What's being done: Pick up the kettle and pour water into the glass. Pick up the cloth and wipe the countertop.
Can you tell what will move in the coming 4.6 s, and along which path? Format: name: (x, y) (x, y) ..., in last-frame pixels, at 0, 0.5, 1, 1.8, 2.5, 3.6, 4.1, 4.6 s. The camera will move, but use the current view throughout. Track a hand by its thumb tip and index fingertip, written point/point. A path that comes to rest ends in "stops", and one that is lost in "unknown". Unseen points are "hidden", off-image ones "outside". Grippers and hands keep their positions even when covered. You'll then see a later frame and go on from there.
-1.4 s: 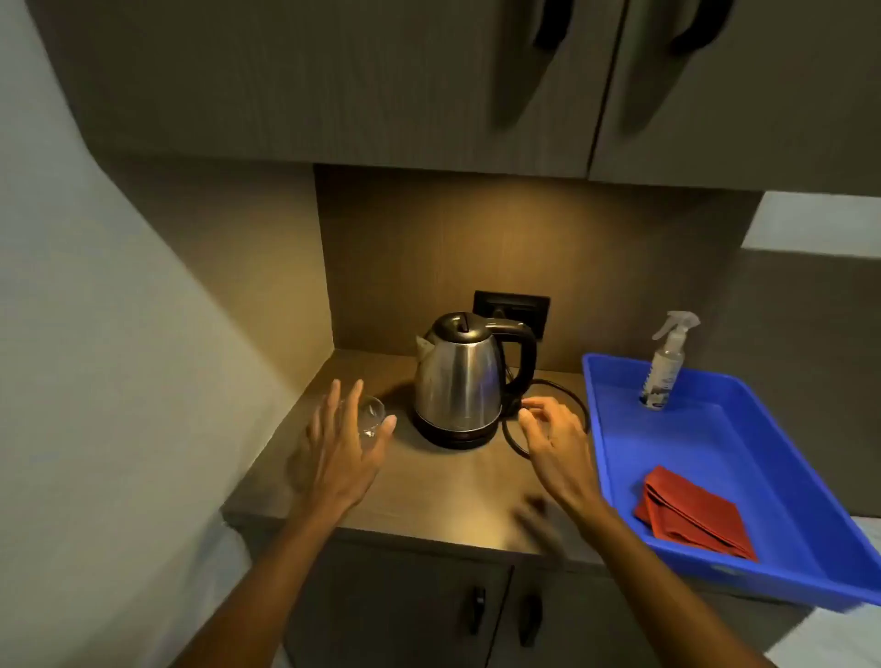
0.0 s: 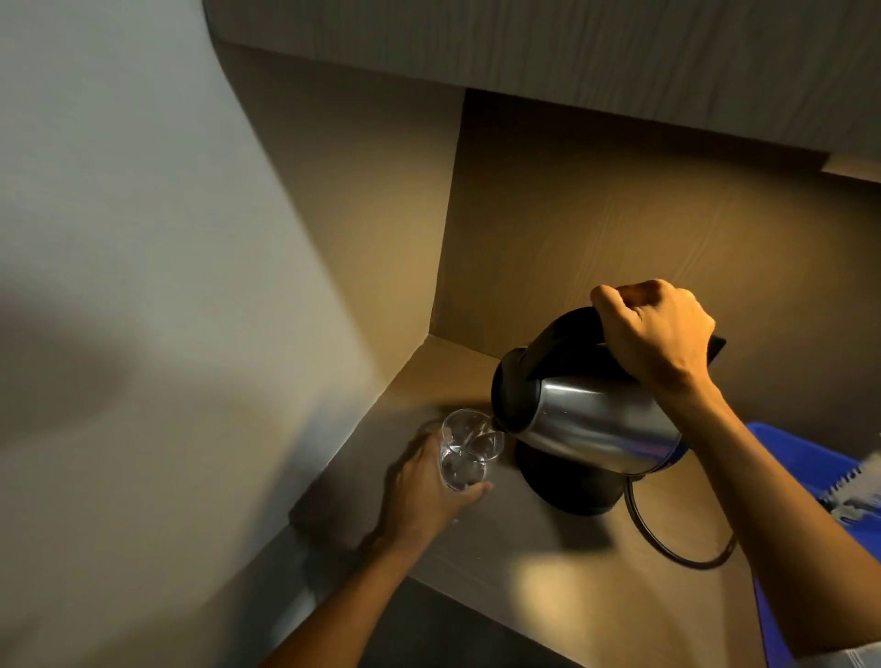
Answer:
red cloth: outside outside outside outside outside outside (650, 575) (594, 553)
left hand: (494, 486)/(447, 431) (494, 485)/(447, 431) (495, 486)/(447, 430) (492, 487)/(446, 429) (645, 537)/(653, 517) outside (645, 550)/(629, 506) (498, 488)/(433, 420)

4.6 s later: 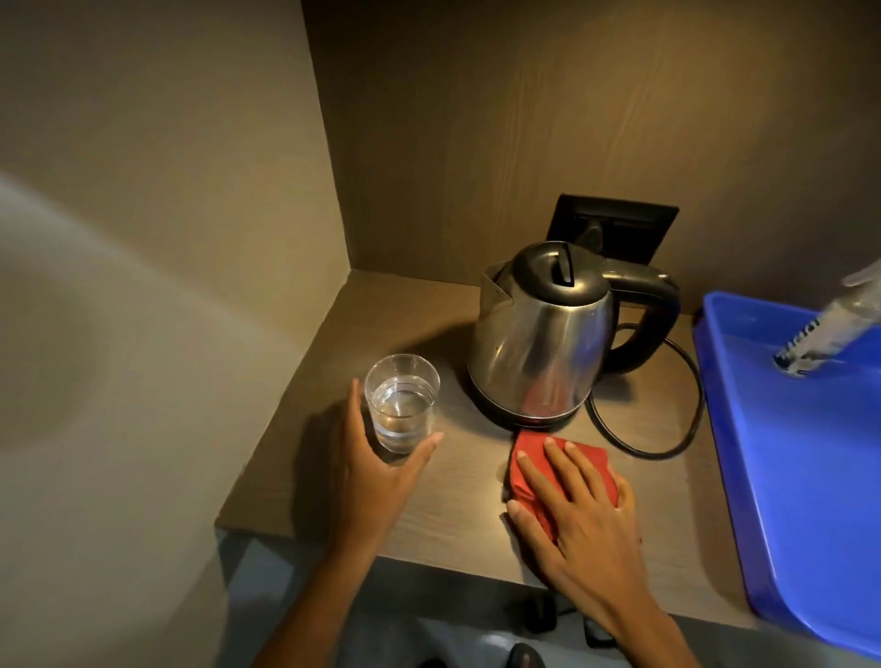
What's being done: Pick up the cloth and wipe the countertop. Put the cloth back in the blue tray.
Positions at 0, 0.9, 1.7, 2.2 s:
clear drinking glass: (402, 404) (292, 433) (422, 433) (440, 457)
red cloth: (557, 475) (391, 436) (603, 540) (721, 575)
left hand: (442, 439)/(356, 378) (346, 461)/(247, 401) (464, 467)/(396, 404) (610, 482)/(545, 402)
right hand: (516, 503)/(521, 453) (328, 466)/(320, 428) (582, 463)/(596, 453) (663, 477)/(686, 449)

